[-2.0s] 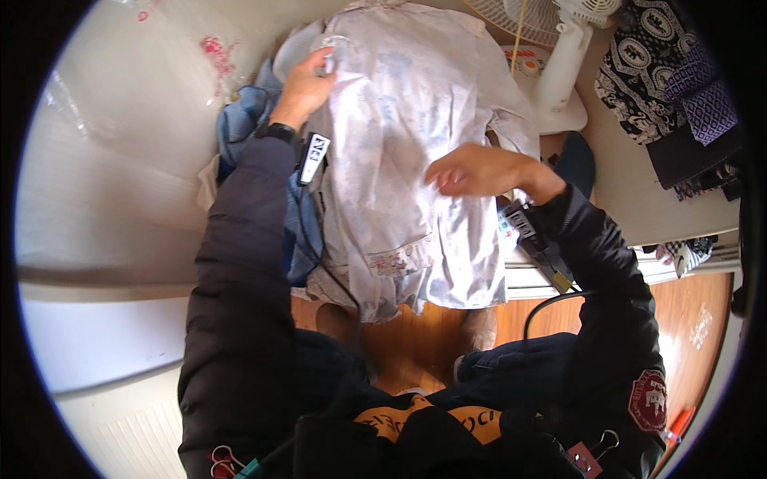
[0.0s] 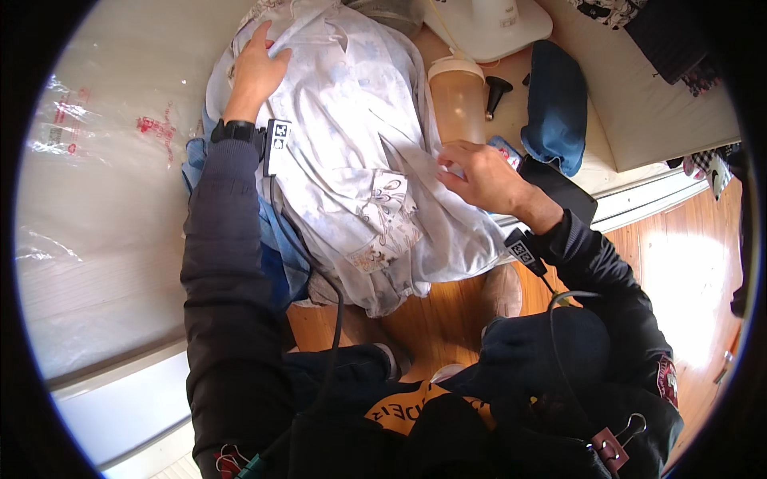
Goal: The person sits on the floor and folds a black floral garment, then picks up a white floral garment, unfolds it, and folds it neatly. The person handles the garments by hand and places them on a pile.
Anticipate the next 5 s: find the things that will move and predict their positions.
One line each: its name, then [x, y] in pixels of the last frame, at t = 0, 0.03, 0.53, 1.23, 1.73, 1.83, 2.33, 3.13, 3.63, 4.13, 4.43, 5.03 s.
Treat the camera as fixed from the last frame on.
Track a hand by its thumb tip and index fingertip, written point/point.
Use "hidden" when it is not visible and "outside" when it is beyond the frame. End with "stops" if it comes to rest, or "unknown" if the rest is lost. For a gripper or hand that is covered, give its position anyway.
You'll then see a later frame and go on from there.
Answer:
white floral garment: [354, 150] [354, 152] [352, 148] [354, 166] [355, 171] [357, 173] [352, 175] [339, 143] [347, 166] [331, 144] [343, 140] [357, 169]
left hand: [287, 51]/[267, 25] [291, 56]/[267, 29] [399, 151]/[421, 133] [367, 208]/[385, 189] [246, 119]/[259, 120] [188, 102]/[196, 93] [194, 144]/[199, 132] [405, 193]/[428, 191] [300, 202]/[308, 193] [311, 171]/[324, 135] [316, 182]/[322, 160] [299, 257]/[305, 253]
right hand: [440, 182]/[440, 169] [450, 185]/[451, 169] [442, 202]/[446, 183] [430, 290]/[415, 277] [427, 237]/[448, 224] [426, 235]/[444, 224] [418, 269]/[410, 254] [435, 215]/[433, 210] [446, 210]/[450, 188] [426, 188]/[413, 184] [429, 211]/[437, 210] [444, 212]/[452, 206]

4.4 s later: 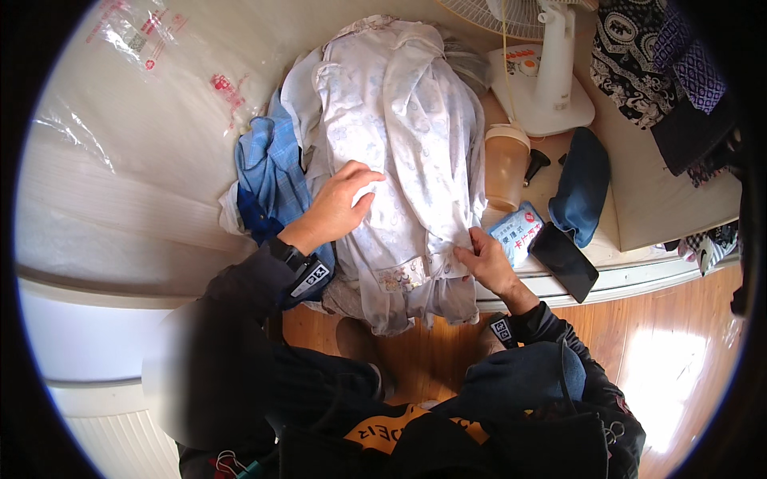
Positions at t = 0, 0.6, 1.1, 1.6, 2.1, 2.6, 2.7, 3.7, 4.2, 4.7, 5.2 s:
white floral garment: [401, 168] [405, 197] [406, 212] [398, 189] [389, 146] [391, 157] [390, 157] [389, 137] [381, 132] [391, 130] [392, 123]
left hand: [371, 196]/[383, 179] [328, 259]/[332, 259] [368, 292]/[369, 296] [359, 274]/[358, 289] [320, 165]/[342, 151] [345, 188]/[343, 156] [342, 185]/[341, 153] [358, 174]/[346, 140] [363, 178]/[381, 175] [390, 217]/[393, 179] [398, 223]/[407, 184]
right hand: [456, 251]/[462, 252] [468, 255]/[474, 252] [454, 299]/[465, 305] [471, 249]/[461, 248] [446, 141]/[435, 143] [438, 224]/[420, 222] [439, 225]/[422, 222] [435, 116]/[442, 118] [432, 118]/[436, 119] [457, 143]/[457, 116] [446, 193]/[423, 171]

